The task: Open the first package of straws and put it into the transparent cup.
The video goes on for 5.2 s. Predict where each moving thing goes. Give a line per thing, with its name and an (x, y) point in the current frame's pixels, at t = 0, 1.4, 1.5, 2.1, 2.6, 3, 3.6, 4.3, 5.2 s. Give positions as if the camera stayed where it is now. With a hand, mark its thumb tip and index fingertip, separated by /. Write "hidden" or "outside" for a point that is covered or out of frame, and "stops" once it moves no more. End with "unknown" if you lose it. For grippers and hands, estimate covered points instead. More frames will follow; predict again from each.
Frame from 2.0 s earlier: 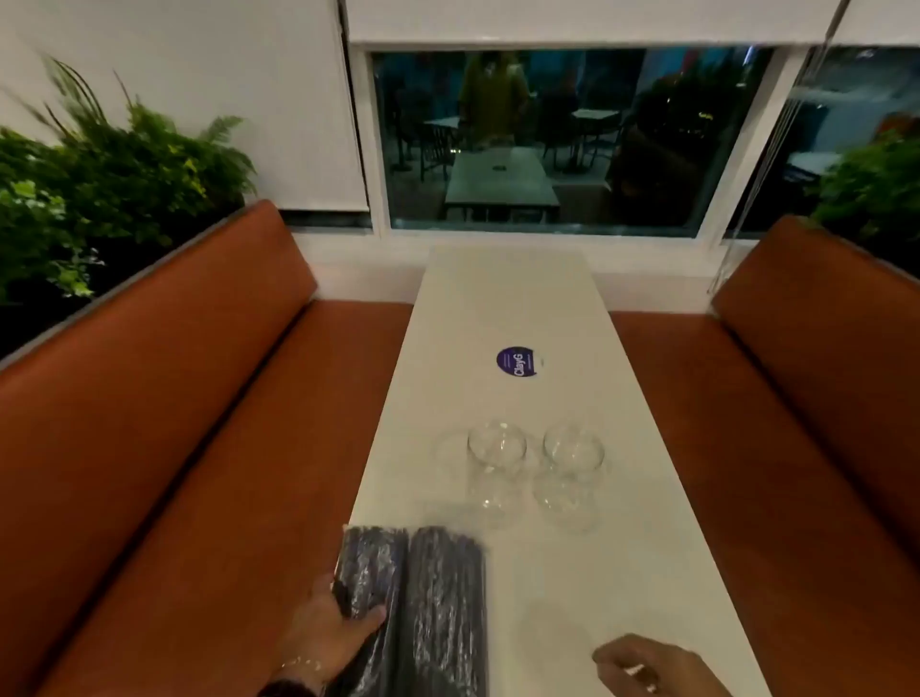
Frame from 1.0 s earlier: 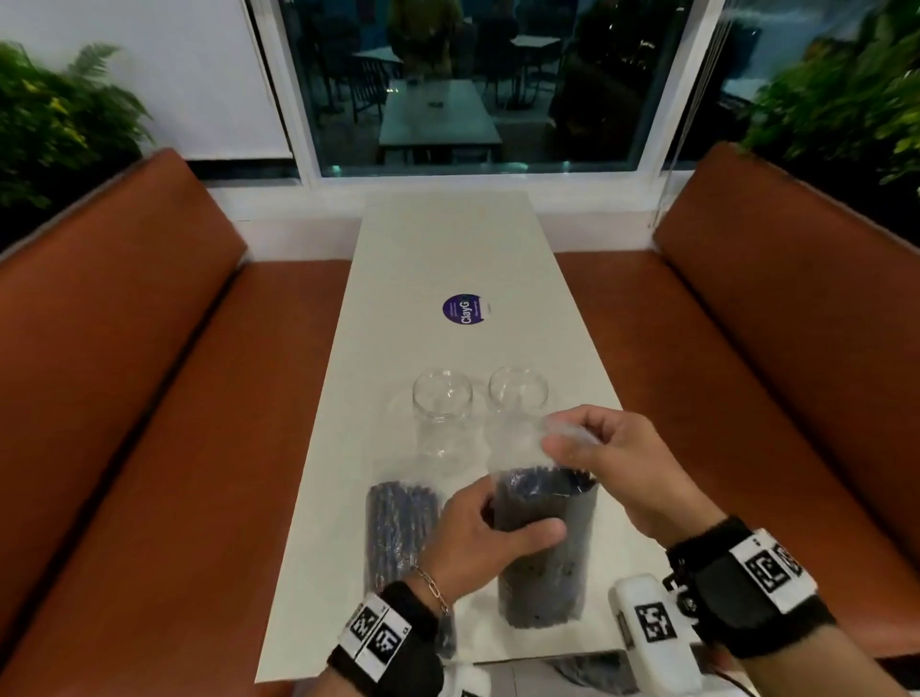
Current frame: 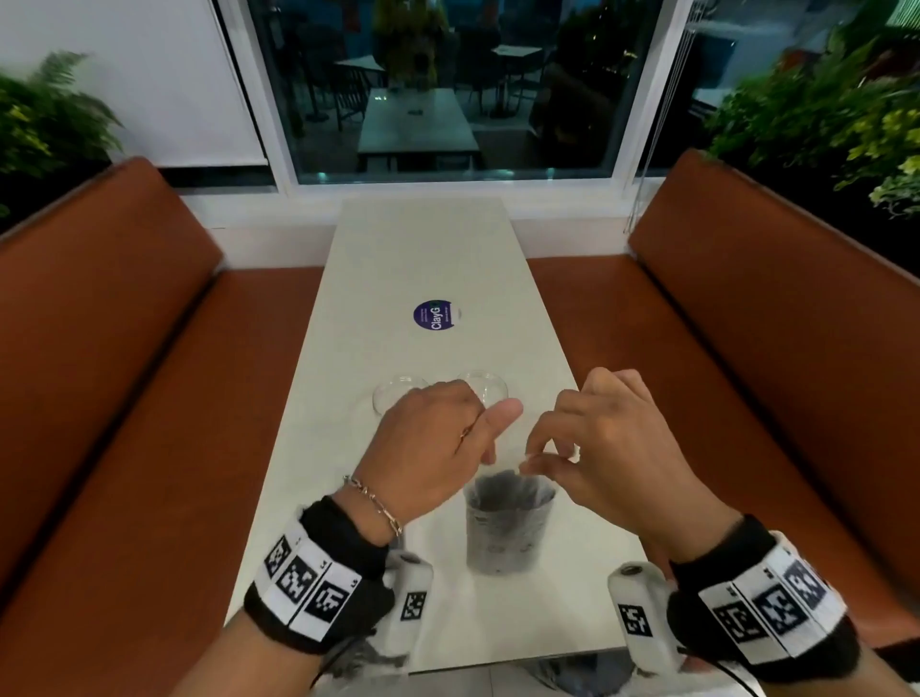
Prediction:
narrow clear plastic bag: (507, 517) (519, 519) (517, 520) (514, 533) (440, 468) (320, 384) (273, 344) (326, 324) (363, 299)
bundle of thin black straws: (507, 522) (525, 514) (523, 513) (516, 515) (450, 445) (349, 387) (375, 392) (353, 362) (388, 382)
left hand: (518, 412)/(486, 458) (521, 565)/(516, 543) (522, 569)/(515, 546) (554, 552)/(519, 501) (469, 494)/(449, 462) (324, 430)/(322, 393) (340, 393)/(349, 371) (363, 287)/(311, 239) (378, 235)/(353, 252)
right hand: (521, 477)/(539, 463) (486, 562)/(494, 515) (485, 564)/(493, 524) (490, 558)/(486, 543) (515, 534)/(526, 431) (399, 422)/(398, 315) (358, 426)/(380, 371) (363, 421)/(389, 374) (357, 423)/(396, 374)

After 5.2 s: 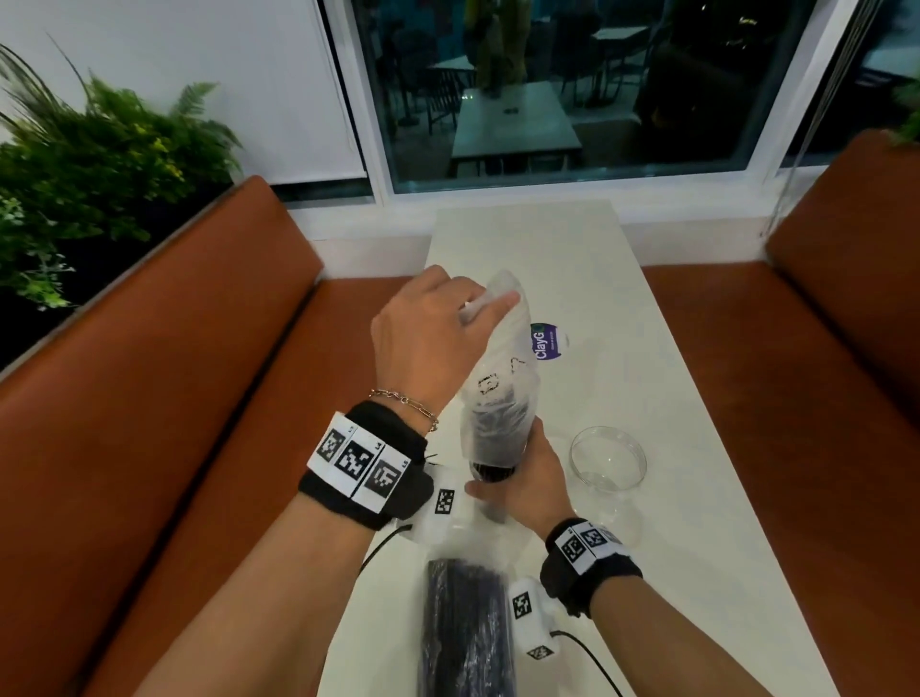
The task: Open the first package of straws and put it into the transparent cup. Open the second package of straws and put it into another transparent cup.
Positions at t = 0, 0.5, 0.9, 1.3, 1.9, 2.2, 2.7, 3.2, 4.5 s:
narrow clear plastic bag: (499, 377) (313, 326) (354, 494) (371, 678) (357, 625) (398, 633) stops
wide clear plastic bag: (466, 625) (466, 625) (466, 625) (466, 625) (466, 625) outside outside outside outside
bundle of thick black straws: (466, 629) (466, 629) (466, 629) (466, 629) (466, 629) outside outside outside outside
left hand: (512, 284)/(476, 300) (200, 319)/(224, 367) (259, 539)/(301, 559) outside (358, 598)/(335, 621) (391, 609)/(335, 579) (459, 635)/(424, 575) (610, 680)/(587, 616) (781, 582)/(761, 584)
right hand: (464, 488)/(506, 426) (479, 507)/(549, 396) (414, 501)/(443, 465) (462, 578)/(477, 589) (438, 653)/(524, 573) (463, 676)/(497, 646) outside/(549, 652) outside/(608, 649) (763, 599)/(778, 606)

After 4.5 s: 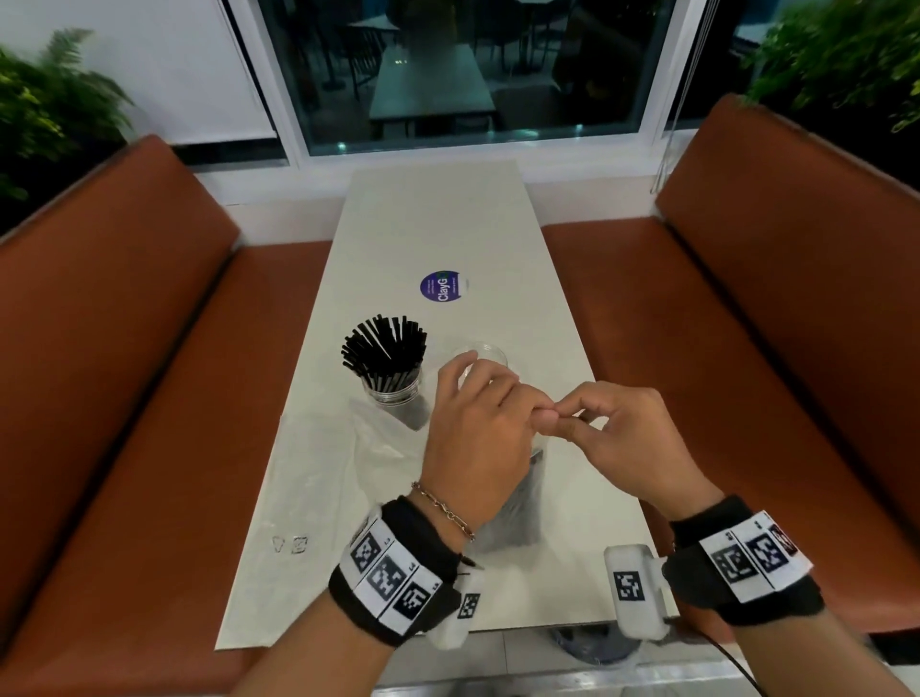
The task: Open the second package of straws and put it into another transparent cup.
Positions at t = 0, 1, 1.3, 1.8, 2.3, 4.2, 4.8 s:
wide clear plastic bag: (515, 496) (500, 483) (495, 489) (496, 478) (498, 482) (483, 514) (479, 530)
bundle of thick black straws: (515, 510) (495, 477) (490, 484) (490, 467) (499, 470) (498, 499) (492, 504)
left hand: (545, 404)/(537, 410) (502, 559)/(466, 433) (528, 554)/(506, 490) (518, 545)/(494, 458) (475, 501)/(468, 542) (518, 555)/(500, 509) (508, 553)/(503, 503)
right hand: (541, 422)/(552, 426) (501, 555)/(489, 452) (496, 532)/(494, 493) (490, 527)/(495, 461) (479, 541)/(490, 497) (521, 548)/(506, 481) (466, 579)/(511, 472)

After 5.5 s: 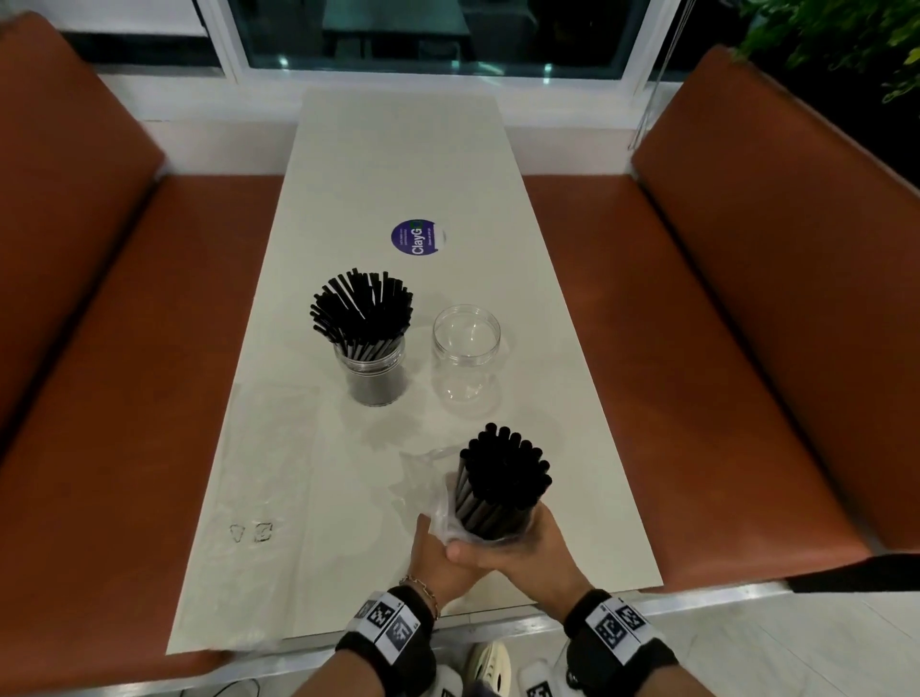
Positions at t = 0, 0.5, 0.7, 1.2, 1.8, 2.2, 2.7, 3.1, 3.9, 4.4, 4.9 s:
wide clear plastic bag: (474, 517) (418, 527) (392, 532) (311, 546) (395, 449) (417, 434) (448, 437) (435, 432) (453, 421) (468, 412) (217, 397)
bundle of thick black straws: (500, 481) (443, 478) (417, 476) (338, 471) (427, 451) (442, 460) (464, 469) (452, 463) (459, 454) (462, 450) (474, 385)
transparent cup: (466, 352) (466, 352) (466, 352) (478, 419) (474, 461) (471, 493) (472, 496) (462, 494) (461, 501) (460, 504) (463, 435)
right hand: (451, 553)/(472, 492) (443, 536)/(427, 403) (482, 336)/(510, 306) (509, 395)/(502, 377) (456, 550)/(480, 370) (453, 519)/(475, 448) (437, 521)/(457, 443) (435, 515)/(445, 449) unknown

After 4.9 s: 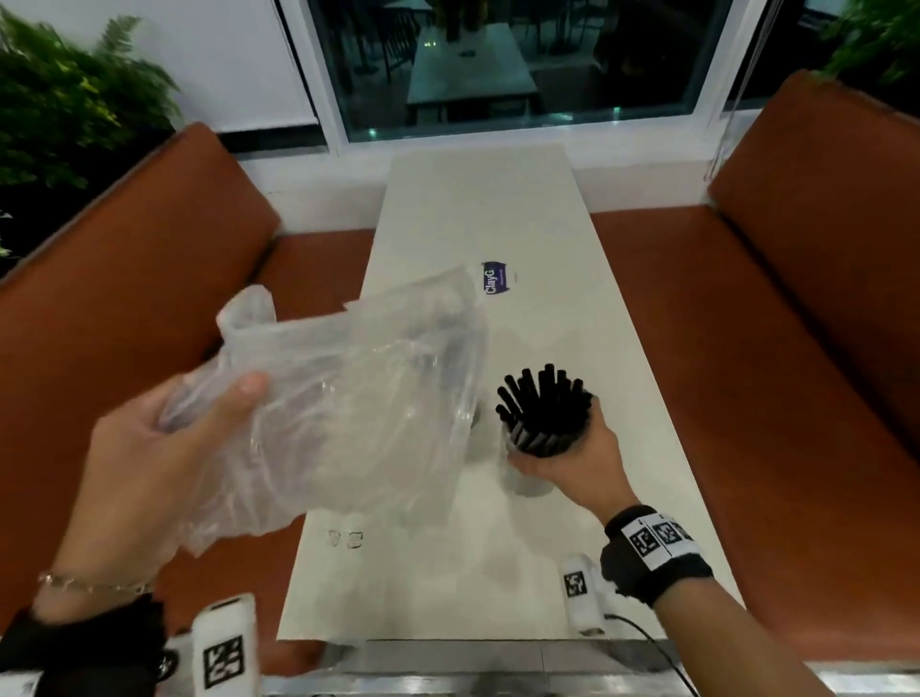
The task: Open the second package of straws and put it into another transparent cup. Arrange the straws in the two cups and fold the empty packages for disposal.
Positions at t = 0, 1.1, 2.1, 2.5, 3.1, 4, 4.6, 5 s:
wide clear plastic bag: (342, 410) (423, 539) (381, 549) (382, 544) (310, 549) (361, 531) (369, 525) (358, 513)
bundle of thick black straws: (545, 412) (534, 361) stops
transparent cup: (535, 460) (525, 407) stops
left hand: (254, 379)/(256, 365) (325, 518)/(354, 510) (270, 580)/(288, 586) (235, 597)/(279, 583) (155, 573)/(192, 561) (256, 591)/(266, 643) (393, 562)/(371, 506) (450, 510)/(434, 467)
right hand: (512, 463)/(553, 401) (472, 473)/(468, 480) (446, 614)/(430, 568) (474, 561)/(444, 553) (407, 441)/(400, 454) (401, 630)/(401, 573) (409, 610)/(429, 552) (542, 467)/(579, 419)

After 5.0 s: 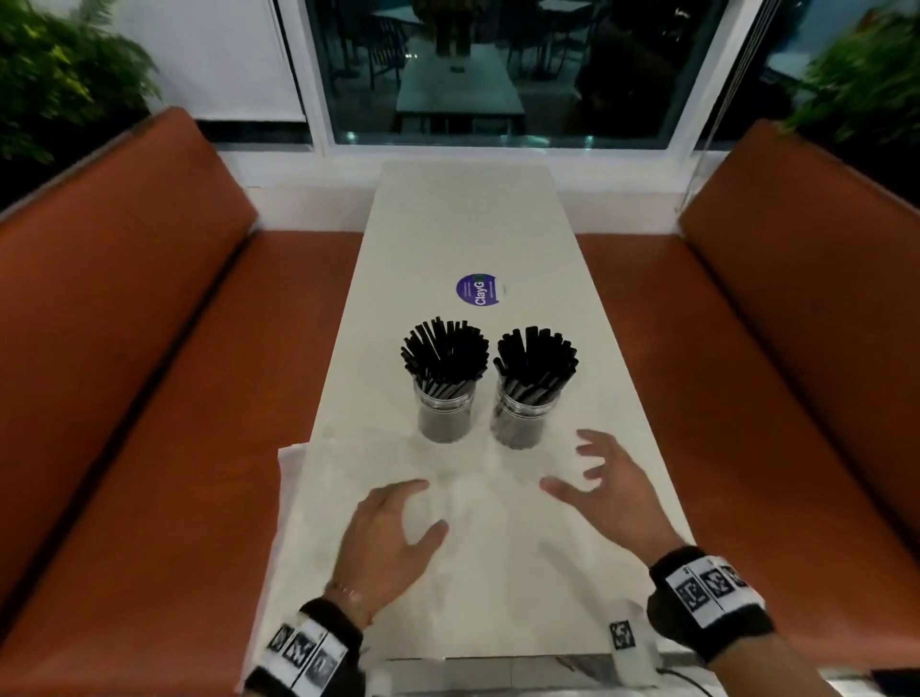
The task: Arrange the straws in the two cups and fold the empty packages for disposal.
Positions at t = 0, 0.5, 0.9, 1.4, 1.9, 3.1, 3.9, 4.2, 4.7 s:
transparent cup: (520, 420) (528, 411) (533, 418) (530, 413) (529, 415) (548, 405) stops
left hand: (448, 523)/(430, 478) (576, 412)/(509, 372) (564, 424)/(526, 385) (576, 409)/(513, 375) (576, 405)/(514, 377) (478, 405)/(399, 362) (463, 414)/(446, 385) (482, 421)/(431, 371) (476, 417)/(442, 378)
right hand: (543, 480)/(576, 433) (557, 415)/(561, 310) (517, 399)/(496, 332) (509, 344)/(510, 339) (504, 347)/(508, 336) (432, 412)/(475, 327) (400, 370)/(411, 336) (416, 362)/(417, 352) (416, 347)/(412, 335)

